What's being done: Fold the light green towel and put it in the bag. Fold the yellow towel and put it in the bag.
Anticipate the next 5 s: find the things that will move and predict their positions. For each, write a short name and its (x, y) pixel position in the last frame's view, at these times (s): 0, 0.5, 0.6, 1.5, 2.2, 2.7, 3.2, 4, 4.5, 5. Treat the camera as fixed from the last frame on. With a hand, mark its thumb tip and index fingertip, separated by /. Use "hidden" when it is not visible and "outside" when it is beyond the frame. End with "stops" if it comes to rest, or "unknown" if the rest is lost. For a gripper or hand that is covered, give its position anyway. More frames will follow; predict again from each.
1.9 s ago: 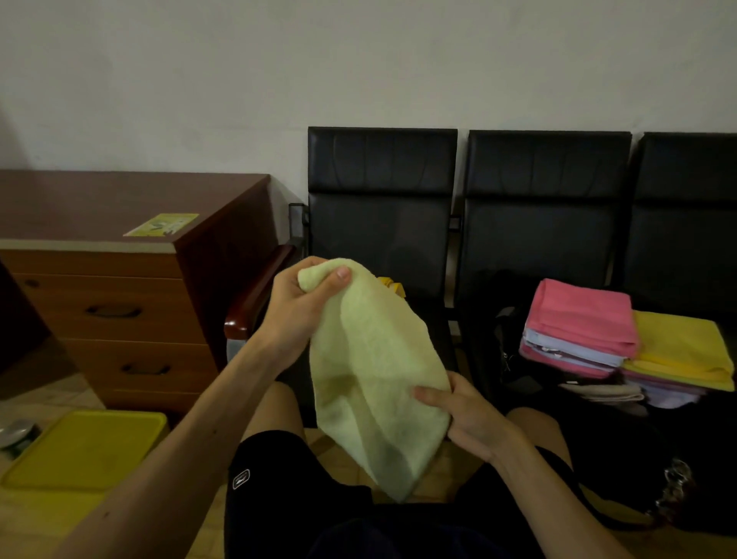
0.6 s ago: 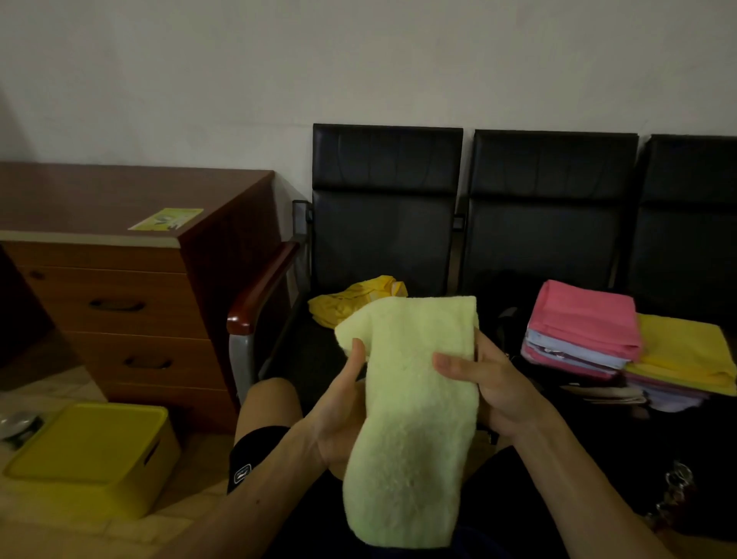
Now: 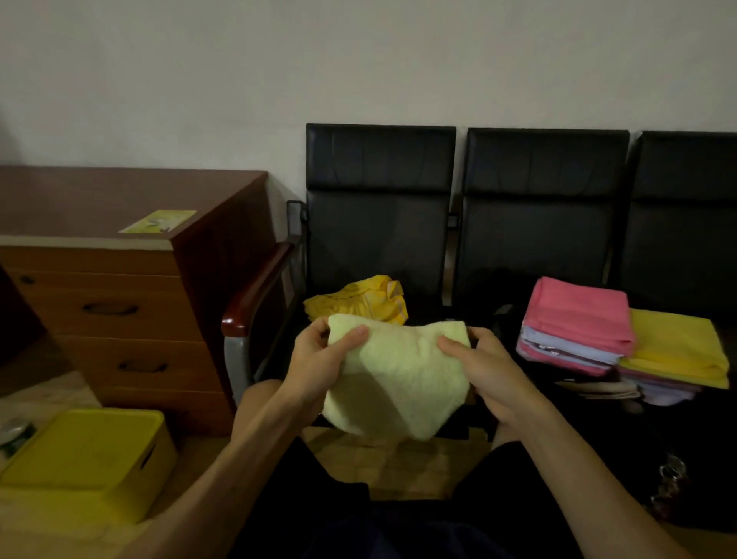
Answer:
light green towel: (397, 378) (374, 357) (382, 367) (386, 355) (386, 382) (473, 377) (592, 396) (679, 338) (688, 324) (688, 324)
left hand: (368, 326)/(359, 324) (338, 304)/(339, 296) (338, 307)/(339, 295) (351, 315)/(344, 303) (362, 310)/(362, 313) (408, 347)/(437, 361) (566, 367)/(571, 358) (647, 328)/(634, 307) (605, 254)/(604, 254) (377, 326)/(373, 329)
right hand: (430, 334)/(442, 332) (404, 356)/(431, 277) (405, 350)/(420, 301) (416, 323)/(422, 325) (409, 390)/(405, 355) (485, 343)/(467, 342) (626, 404)/(610, 396) (693, 330)/(711, 331) (656, 292)/(664, 285) (401, 328)/(404, 327)

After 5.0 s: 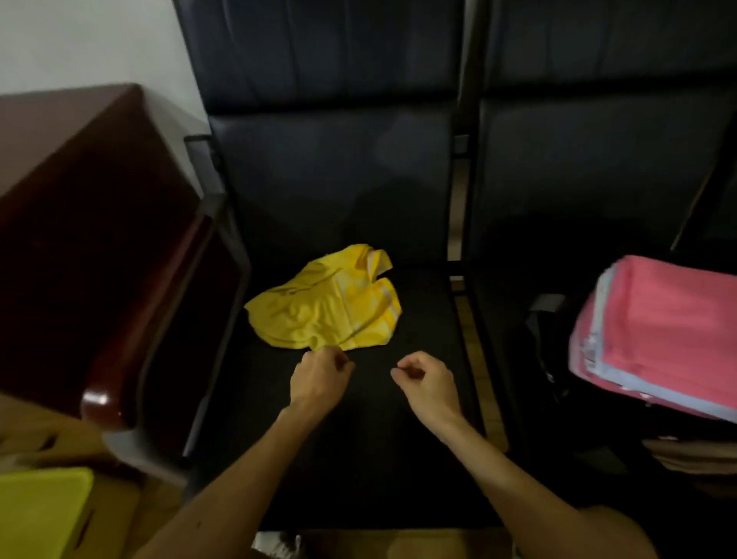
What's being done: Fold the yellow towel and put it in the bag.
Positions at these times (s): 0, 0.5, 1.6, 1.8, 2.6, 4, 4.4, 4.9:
yellow patterned towel: (328, 303) (323, 304) (386, 401) outside hidden outside outside outside
left hand: (353, 364)/(347, 365) (390, 347)/(383, 335) unknown
right hand: (391, 370)/(395, 369) (389, 315)/(396, 313) unknown

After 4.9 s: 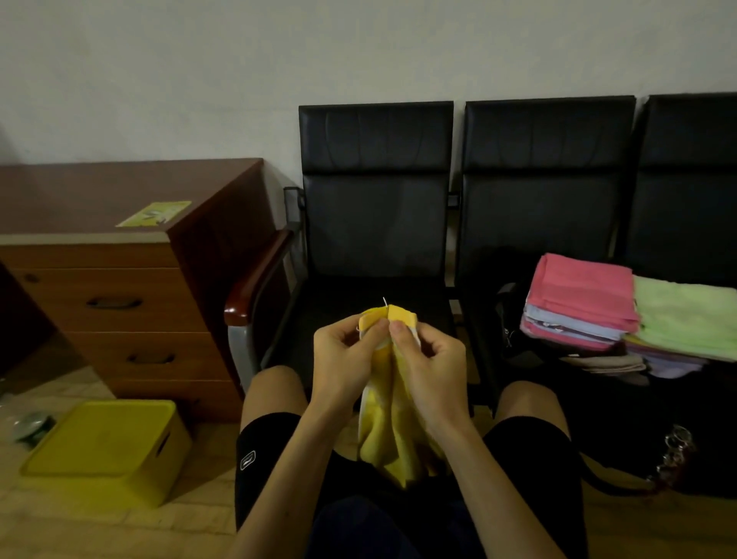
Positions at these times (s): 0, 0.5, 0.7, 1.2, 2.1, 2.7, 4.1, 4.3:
yellow patterned towel: (389, 403) (393, 405) (388, 399) (402, 330) (412, 311) (374, 323) (398, 349) (388, 350)
left hand: (386, 318)/(396, 326) (403, 304)/(411, 318) (396, 299)/(401, 313) (391, 211)/(404, 229) (348, 191)/(363, 197) (339, 185)/(343, 207) (359, 269)/(379, 274) (350, 255)/(368, 272)
right hand: (397, 321)/(382, 336) (397, 315)/(375, 335) (402, 326)/(371, 313) (431, 262)/(412, 270) (471, 187)/(449, 199) (406, 333)/(395, 325) (423, 289)/(414, 283) (429, 297)/(417, 297)

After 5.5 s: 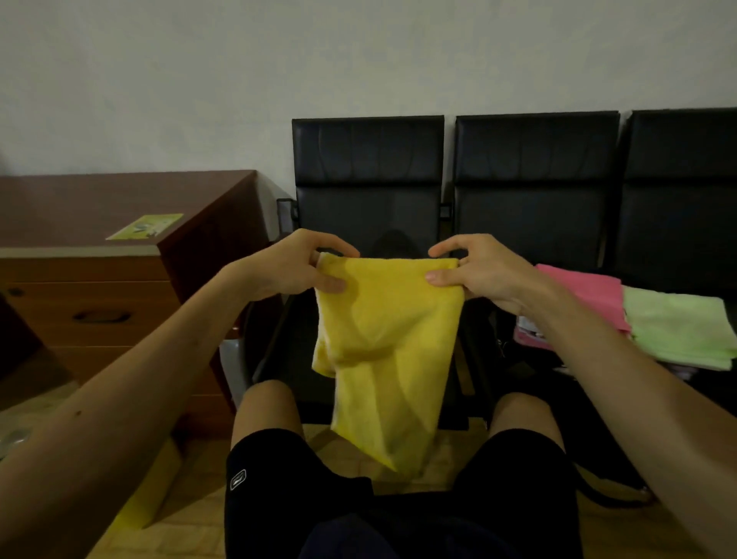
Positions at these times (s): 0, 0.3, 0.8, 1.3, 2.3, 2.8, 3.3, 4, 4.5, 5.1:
yellow patterned towel: (388, 352) (383, 343) (385, 341) (380, 336) (392, 329) (378, 361) (392, 356) (377, 301) (390, 305) (533, 289)
left hand: (346, 285)/(363, 257) (337, 261)/(341, 250) (343, 281)/(356, 249) (341, 271)/(336, 278) (342, 229)/(346, 233) (304, 242)/(294, 246) (353, 307)/(326, 269) (337, 273)/(325, 232) (352, 273)/(343, 255) (499, 239)/(495, 253)
right hand: (423, 280)/(424, 255) (419, 285)/(420, 249) (420, 264)/(423, 245) (424, 267)/(438, 281) (427, 313)/(414, 289) (388, 324)/(379, 308) (407, 293)/(401, 282) (414, 283)/(413, 245) (429, 281)/(436, 262) (566, 278)/(560, 270)

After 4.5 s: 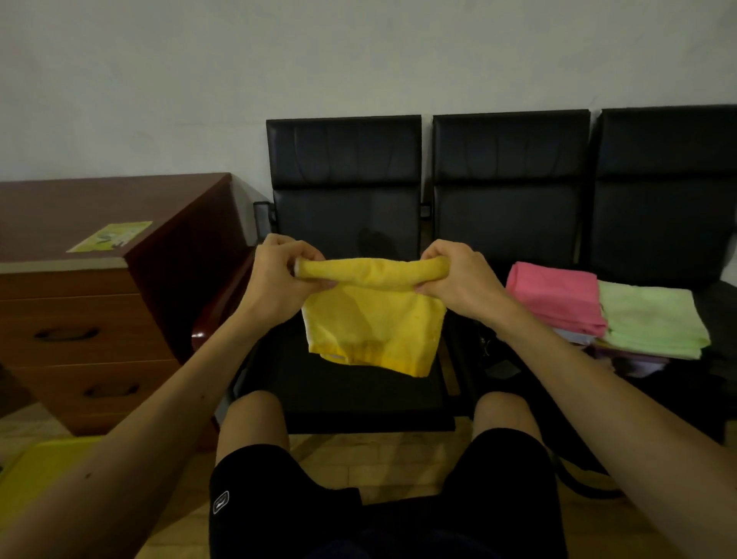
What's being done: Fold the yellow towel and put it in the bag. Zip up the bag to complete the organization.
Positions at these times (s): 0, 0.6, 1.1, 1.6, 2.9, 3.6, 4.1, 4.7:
yellow patterned towel: (372, 313) (528, 278) (640, 261) (640, 287) (617, 295) stops
black duffel bag: (645, 392) (645, 392) (645, 392) (645, 392) (627, 392) (643, 326) (636, 328) (617, 360)
left hand: (333, 282)/(322, 263) (479, 242)/(476, 255) (606, 293)/(601, 282) (604, 307)/(590, 301) (636, 297)/(640, 303) (637, 246)/(640, 246) (613, 240)/(610, 247) (574, 381)/(588, 381)
right hand: (412, 287)/(417, 267) (546, 280)/(540, 271) (669, 279)/(674, 277) (645, 291)/(650, 298) (691, 388)/(701, 390) (732, 362)/outside (710, 414)/(730, 421) (653, 378)/(703, 404)

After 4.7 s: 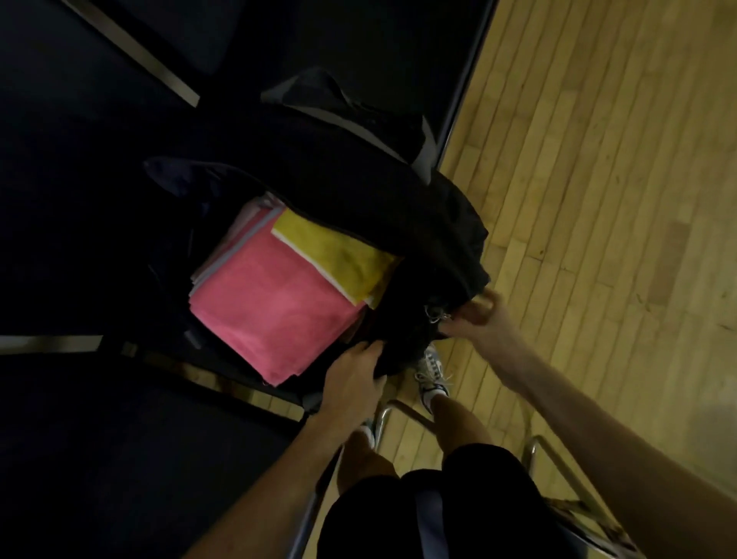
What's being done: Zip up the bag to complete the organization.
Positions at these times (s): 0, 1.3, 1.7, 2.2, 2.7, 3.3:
black duffel bag: (357, 231) (347, 238) (345, 239) (348, 240) (344, 233) (332, 253)
left hand: (385, 368)/(385, 338) (416, 384)/(397, 334) (439, 377)/(420, 349) (359, 340)/(371, 335) (354, 292)/(353, 296) (158, 242)/(173, 255)
right hand: (438, 329)/(468, 287) (409, 339)/(409, 366) (429, 335)/(426, 342) (461, 340)/(457, 339) (377, 340)/(393, 302) (468, 327)/(475, 316)

